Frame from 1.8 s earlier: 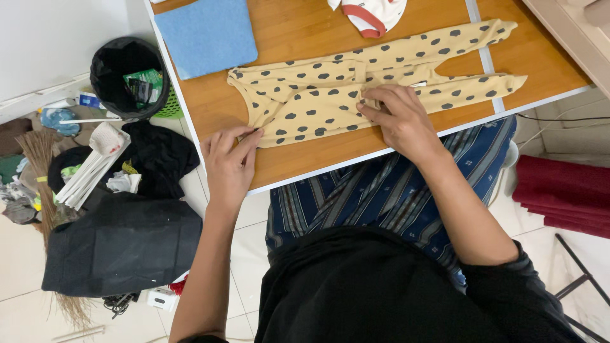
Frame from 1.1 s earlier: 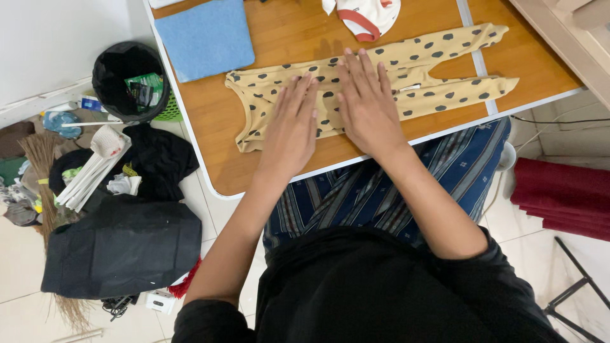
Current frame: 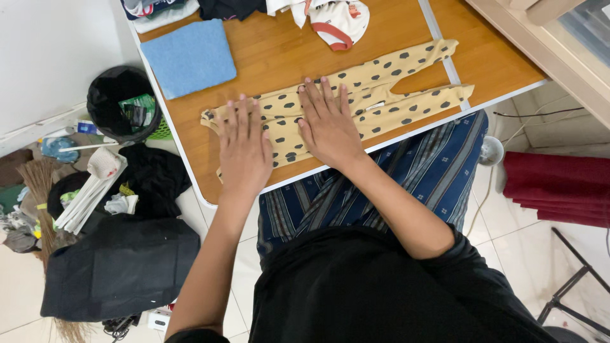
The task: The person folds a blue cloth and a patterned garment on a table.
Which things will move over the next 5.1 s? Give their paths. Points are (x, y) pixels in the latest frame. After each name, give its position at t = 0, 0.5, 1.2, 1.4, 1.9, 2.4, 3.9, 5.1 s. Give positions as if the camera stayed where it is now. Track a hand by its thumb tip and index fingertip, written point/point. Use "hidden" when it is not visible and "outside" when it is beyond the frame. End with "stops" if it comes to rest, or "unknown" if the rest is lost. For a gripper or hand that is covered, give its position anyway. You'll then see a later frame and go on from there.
left hand: (265, 132)/(252, 101) (305, 130)/(298, 97) (303, 129)/(295, 97) (302, 131)/(294, 97) (256, 129)/(237, 100) (317, 120)/(306, 86) (247, 135)/(235, 103) (314, 128)/(309, 94)
right hand: (302, 120)/(304, 87) (320, 112)/(321, 76) (337, 107)/(337, 72) (308, 122)/(306, 90) (309, 122)/(308, 89) (318, 121)/(316, 85) (311, 127)/(310, 93) (393, 82)/(399, 49)

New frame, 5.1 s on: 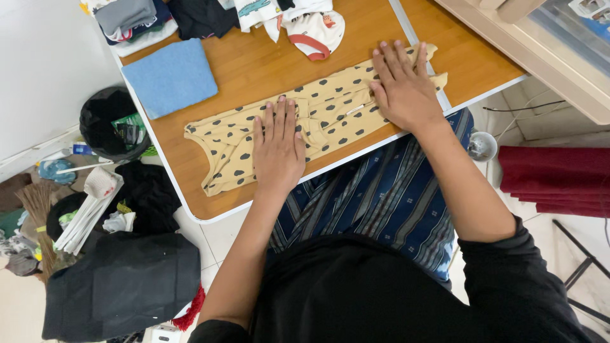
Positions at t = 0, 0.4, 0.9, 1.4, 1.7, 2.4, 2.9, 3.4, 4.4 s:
yellow baby romper with dark spots: (307, 123) (297, 125) (293, 127) (297, 127) (301, 125) (307, 127) (309, 126) (297, 130) (291, 131)
left hand: (297, 135)/(289, 103) (296, 134)/(286, 104) (228, 146)/(210, 118) (297, 132)/(285, 102) (298, 135)/(286, 106) (299, 137)/(285, 106) (298, 137)/(285, 106) (307, 135)/(311, 120) (301, 134)/(296, 126)
right hand: (370, 84)/(374, 51) (298, 133)/(293, 100) (297, 133)/(289, 101) (299, 131)/(295, 97) (316, 122)/(317, 85) (427, 85)/(444, 62) (422, 86)/(439, 83) (361, 125)/(364, 107) (366, 145)/(361, 129)

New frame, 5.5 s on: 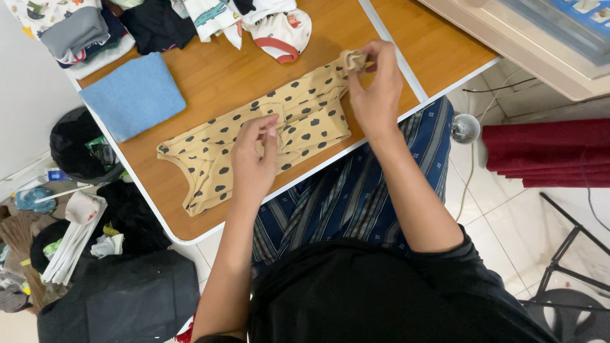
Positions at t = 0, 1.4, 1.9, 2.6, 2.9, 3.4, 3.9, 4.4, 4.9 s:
yellow baby romper with dark spots: (267, 136) (253, 144) stops
left hand: (273, 132)/(274, 119) (260, 120)/(254, 110) (256, 125)/(254, 121) (287, 146)/(272, 151) (273, 149)/(253, 145) (272, 151)/(250, 139) (259, 133)/(248, 120) (255, 139)/(261, 120) (290, 140)/(276, 106)
right hand: (353, 66)/(368, 51) (318, 116)/(312, 89) (360, 117)/(356, 104) (343, 144)/(338, 129) (339, 143)/(335, 127) (337, 142)/(332, 126) (337, 138)/(332, 121) (331, 140)/(327, 122) (305, 108)/(301, 73)

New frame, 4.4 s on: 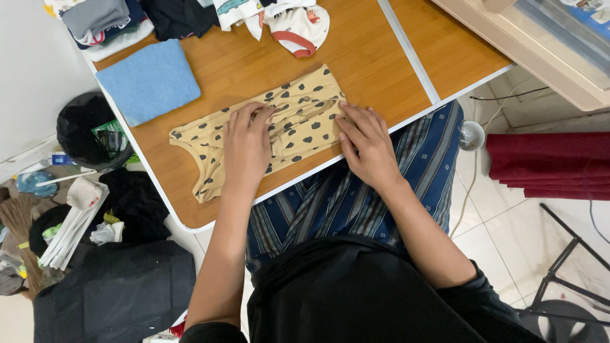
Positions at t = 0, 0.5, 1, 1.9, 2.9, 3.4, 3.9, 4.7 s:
yellow baby romper with dark spots: (267, 131) (265, 133) (262, 132) (267, 135) (317, 99) (294, 100) (291, 104) (302, 137)
left hand: (266, 129)/(272, 110) (300, 131)/(289, 96) (306, 118)/(292, 88) (294, 123)/(283, 91) (351, 99)/(346, 62) (311, 117)/(327, 88) (330, 170)/(344, 139) (292, 178)/(296, 167)
right hand: (341, 134)/(338, 116) (317, 100)/(315, 65) (317, 102)/(318, 65) (296, 112)/(295, 81) (365, 96)/(381, 58) (364, 123)/(362, 117) (371, 152)/(354, 125) (353, 182)/(342, 169)

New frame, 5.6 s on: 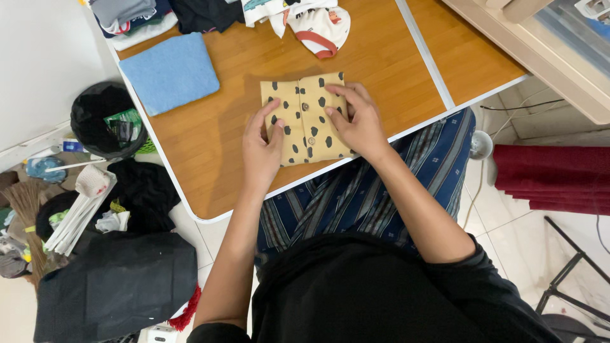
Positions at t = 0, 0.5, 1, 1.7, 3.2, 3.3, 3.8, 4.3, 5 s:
yellow baby romper with dark spots: (309, 119) (308, 120) (307, 119) (310, 120) (341, 114) (341, 115) (340, 117) (339, 121) (344, 128)
left hand: (280, 125)/(279, 105) (278, 127)/(271, 113) (300, 120)/(295, 87) (298, 141)/(297, 120) (343, 104)/(334, 78) (357, 102)/(353, 73) (332, 109)/(330, 79) (330, 118)/(328, 88) (335, 122)/(328, 93)
right hand: (329, 111)/(329, 91) (332, 108)/(333, 85) (312, 122)/(312, 88) (327, 112)/(321, 91) (350, 110)/(356, 75) (352, 113)/(355, 74) (349, 112)/(356, 76) (337, 122)/(340, 88) (358, 121)/(356, 85)

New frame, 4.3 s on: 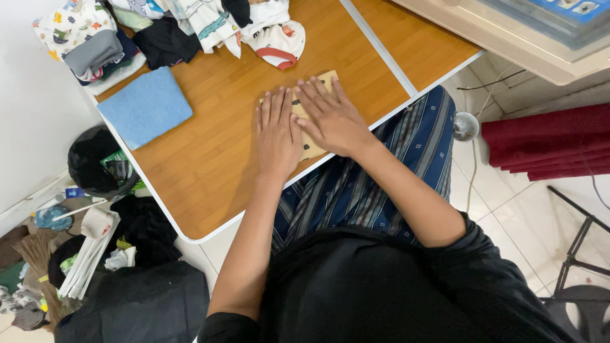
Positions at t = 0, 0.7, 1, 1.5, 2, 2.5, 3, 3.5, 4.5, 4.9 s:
left hand: (294, 116)/(287, 89) (299, 119)/(288, 94) (332, 103)/(319, 72) (294, 115)/(284, 89) (292, 115)/(283, 88) (291, 119)/(285, 91) (286, 125)/(283, 120) (307, 108)/(299, 79) (288, 115)/(280, 85) (305, 123)/(299, 92)
right hand: (300, 119)/(297, 87) (320, 115)/(312, 81) (319, 114)/(313, 80) (321, 111)/(313, 80) (293, 117)/(293, 86) (328, 107)/(330, 75) (331, 129)/(330, 116) (316, 110)/(313, 78) (333, 108)/(334, 77) (317, 120)/(317, 87)

